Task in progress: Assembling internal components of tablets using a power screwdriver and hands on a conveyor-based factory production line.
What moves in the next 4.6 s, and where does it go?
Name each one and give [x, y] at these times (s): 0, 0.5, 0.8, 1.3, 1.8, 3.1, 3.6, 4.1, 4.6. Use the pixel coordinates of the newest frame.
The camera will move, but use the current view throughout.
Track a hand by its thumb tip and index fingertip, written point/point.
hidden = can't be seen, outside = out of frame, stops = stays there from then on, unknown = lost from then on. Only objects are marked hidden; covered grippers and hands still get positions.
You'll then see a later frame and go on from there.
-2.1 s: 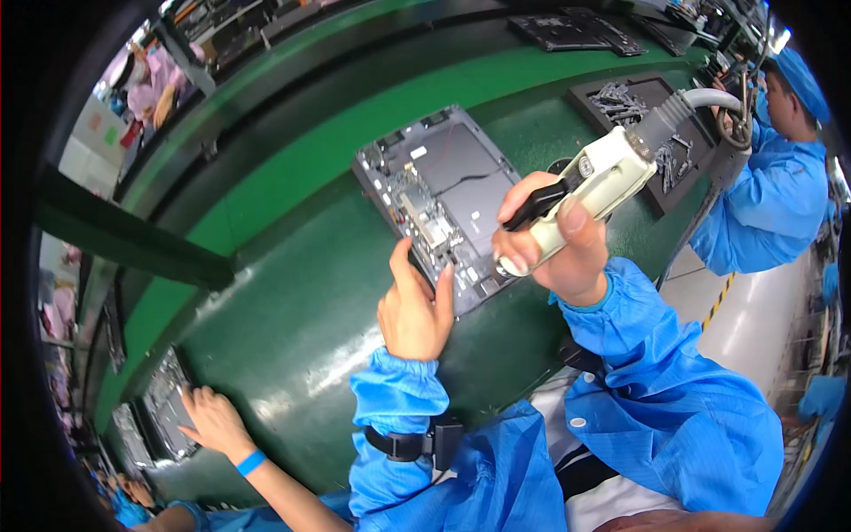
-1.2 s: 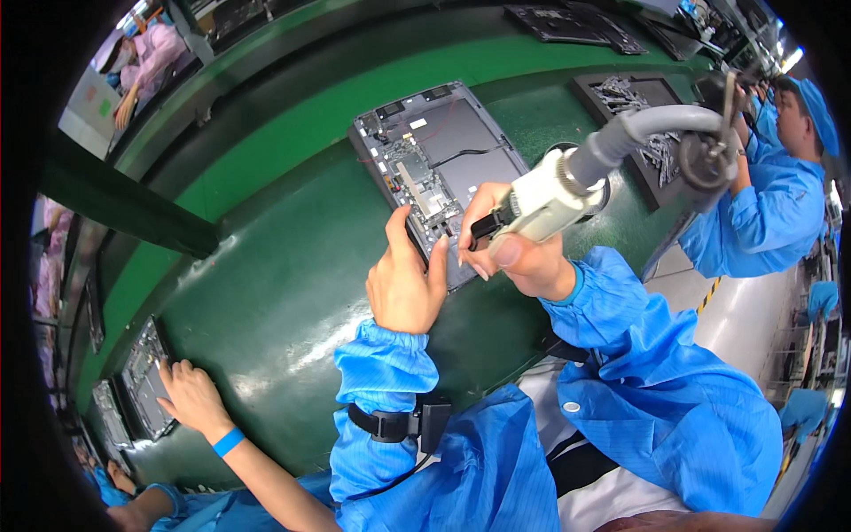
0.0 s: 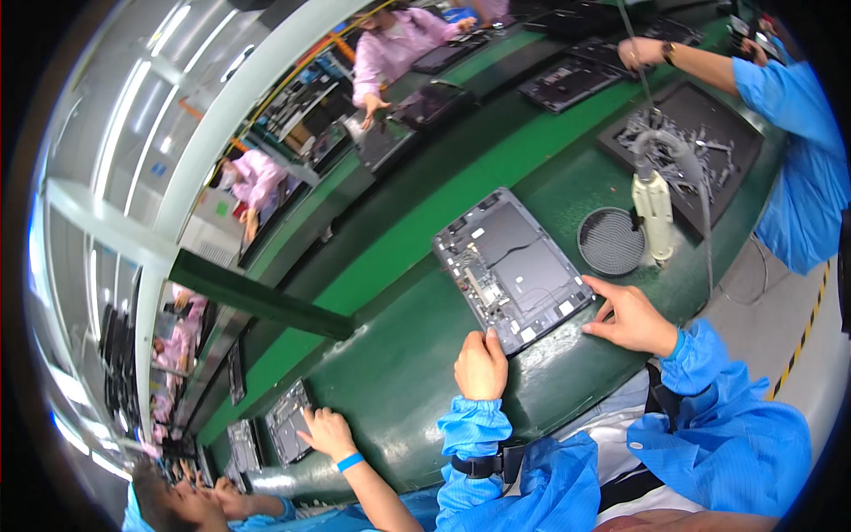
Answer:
open gray tablet chassis: [513, 270] [429, 224] [400, 206] stops
left hand: [491, 330]/[486, 344] [413, 273]/[420, 273] [453, 260]/[443, 253] [465, 270]/[464, 273] [481, 264]/[480, 269] [471, 270]/[474, 280] [474, 265]/[478, 276] [470, 267]/[476, 285] [498, 171]/[485, 182]
right hand: [589, 330]/[586, 287] [457, 244]/[464, 217] [477, 256]/[473, 243] [482, 270]/[478, 268] [492, 271]/[487, 270] [479, 280]/[479, 279] [482, 275]/[486, 275] [481, 279]/[484, 278] [505, 227]/[501, 230]

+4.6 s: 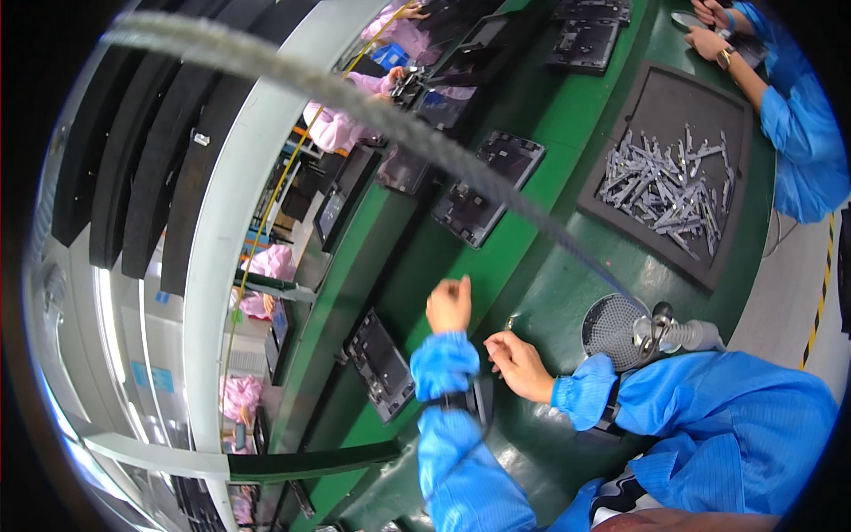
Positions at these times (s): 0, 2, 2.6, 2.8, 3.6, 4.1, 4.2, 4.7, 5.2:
small black speaker module: hidden [528, 433] [506, 448] [505, 449] [509, 448] [507, 448] [508, 448] [507, 449] [530, 454]
left hand: [462, 279]/[454, 290] [499, 447]/[494, 448] [509, 451]/[502, 447] [505, 451]/[500, 446] [502, 453]/[501, 444] [502, 451]/[499, 443] [502, 451]/[499, 444] [502, 452]/[500, 445] [534, 461]/[528, 450]
right hand: [486, 352]/[484, 350] [535, 432]/[534, 421] [555, 444]/[539, 439] [556, 441]/[539, 439] [548, 443]/[536, 437] [546, 425]/[528, 426] [543, 425]/[526, 424] [559, 436]/[538, 434] [533, 437]/[527, 428]

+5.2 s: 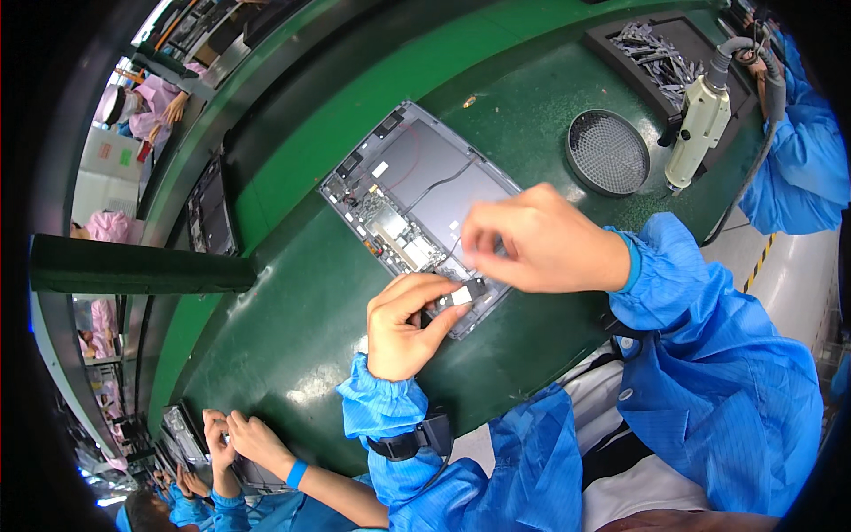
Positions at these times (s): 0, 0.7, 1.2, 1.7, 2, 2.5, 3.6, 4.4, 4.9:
cream power screwdriver: [698, 130] [698, 130] [698, 130] [690, 104] [666, 58] [637, 69] [557, 186] [639, 130] [661, 83]
open gray tablet chassis: [419, 210] [419, 210] [419, 210] [442, 214] [443, 205] [445, 208] [422, 202] [438, 203] [445, 201]
small black speaker module: [457, 297] [478, 303] [477, 303] [487, 282] [492, 269] [496, 272] [496, 276] [503, 265] [501, 273]
left hand: [460, 310]/[458, 289] [424, 283]/[420, 275] [450, 298]/[446, 291] [472, 309]/[470, 294] [481, 300]/[479, 277] [477, 310]/[478, 284] [495, 299]/[486, 285] [489, 297]/[488, 277] [474, 299]/[476, 283]
right hand: [483, 258]/[479, 236] [493, 292]/[483, 286] [534, 270]/[523, 257] [663, 110]/[651, 103] [623, 54]/[617, 68] [594, 71]/[587, 84] [495, 228]/[472, 224] [571, 150]/[516, 129] [611, 75]/[601, 85]

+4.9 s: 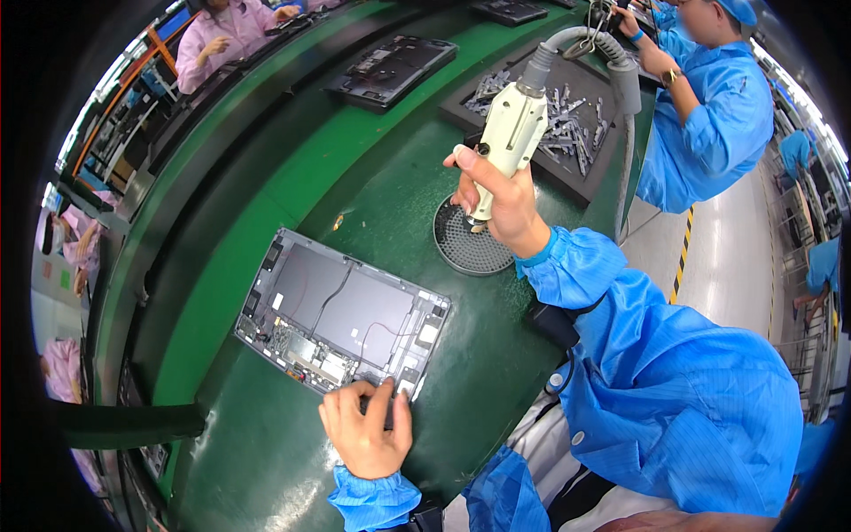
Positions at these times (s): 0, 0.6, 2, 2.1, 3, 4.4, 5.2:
cream power screwdriver: [509, 140] [510, 139] [372, 402] [380, 406] [542, 193] stops
open gray tablet chassis: [343, 319] [344, 326] [323, 342] [324, 341] [332, 333] [175, 293] [175, 293]
open gray tablet chassis: [394, 70] [394, 70] [394, 70] [394, 70] [394, 70] [394, 70] [319, 129]
left hand: [398, 398]/[393, 385] [363, 391]/[357, 380] [363, 376]/[357, 376] unknown
right hand: [459, 151]/[455, 162] [460, 150]/[456, 159] [365, 413]/[359, 390] [363, 425]/[363, 396] [561, 228]/[572, 198] [332, 339]/[323, 329] [353, 319]/[354, 315]

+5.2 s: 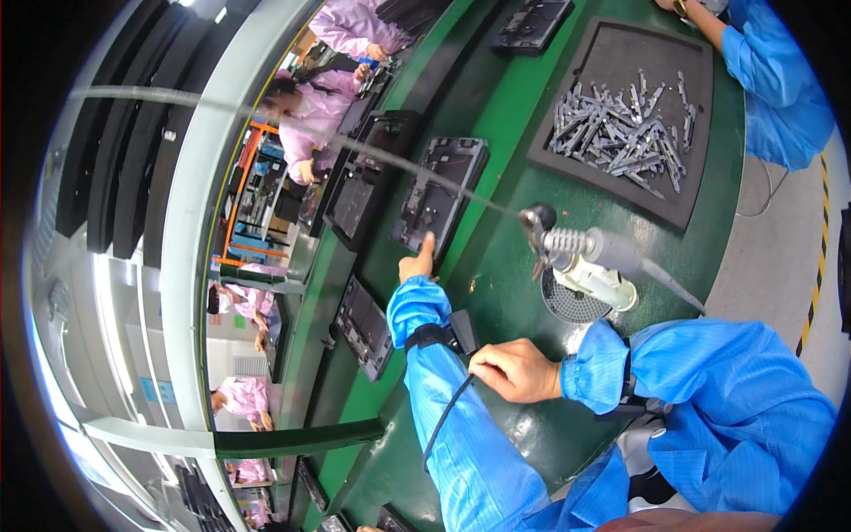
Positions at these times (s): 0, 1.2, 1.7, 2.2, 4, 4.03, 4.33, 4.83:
cream power screwdriver: [592, 277] [592, 277] [592, 277] [592, 277] [592, 277] [592, 277] [593, 255] [540, 224]
open gray tablet chassis: [439, 196] [486, 364] [483, 362] [483, 362] [477, 364] [478, 361] [489, 363] [488, 365]
small black speaker module: hidden [511, 382] [507, 391] [516, 423] [513, 427] [525, 416] [528, 411] [527, 408]
left hand: [427, 235]/[423, 266] [555, 408]/[565, 397] [501, 422]/[497, 422] [534, 427]/[505, 411] [525, 430]/[514, 422] [529, 429]/[516, 420] stops
right hand: [477, 369]/[478, 365] [497, 333]/[477, 310] [515, 387]/[516, 376] [514, 413]/[515, 407] [527, 410]/[524, 404] [524, 400]/[521, 396] [572, 282]/[576, 227] [500, 243]/[510, 245]

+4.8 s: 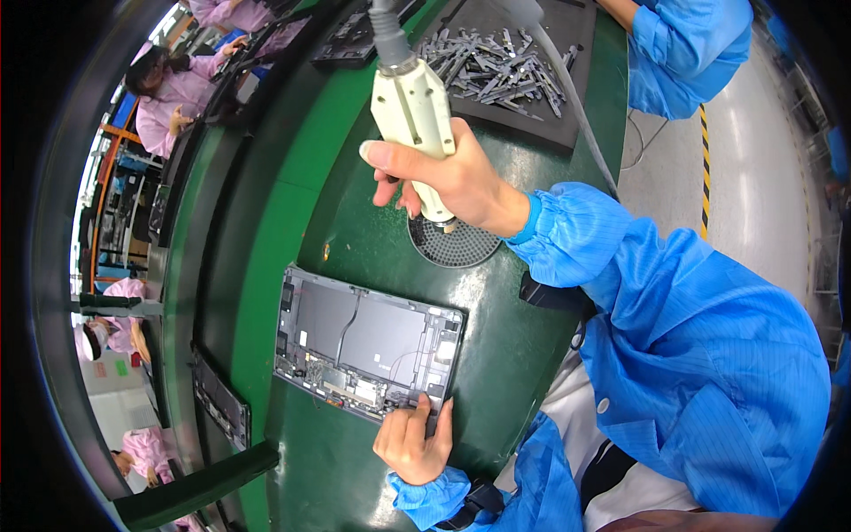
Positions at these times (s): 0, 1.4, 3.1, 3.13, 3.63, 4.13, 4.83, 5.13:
cream power screwdriver: [416, 130] [401, 309] [457, 138] [457, 138] [452, 138] [438, 197] [354, 443] [356, 462]
left hand: [443, 403]/[425, 400] [448, 400]/[429, 395] [373, 413]/[380, 419] [372, 413]/[380, 420] [375, 414]/[380, 419] [374, 394]/[379, 412] stops
right hand: [367, 151]/[377, 168] [406, 268]/[364, 306] [420, 137]/[407, 158] [419, 137]/[407, 157] [417, 135]/[407, 155] [441, 140]/[380, 199] [364, 453]/[355, 421] [368, 479]/[363, 434]

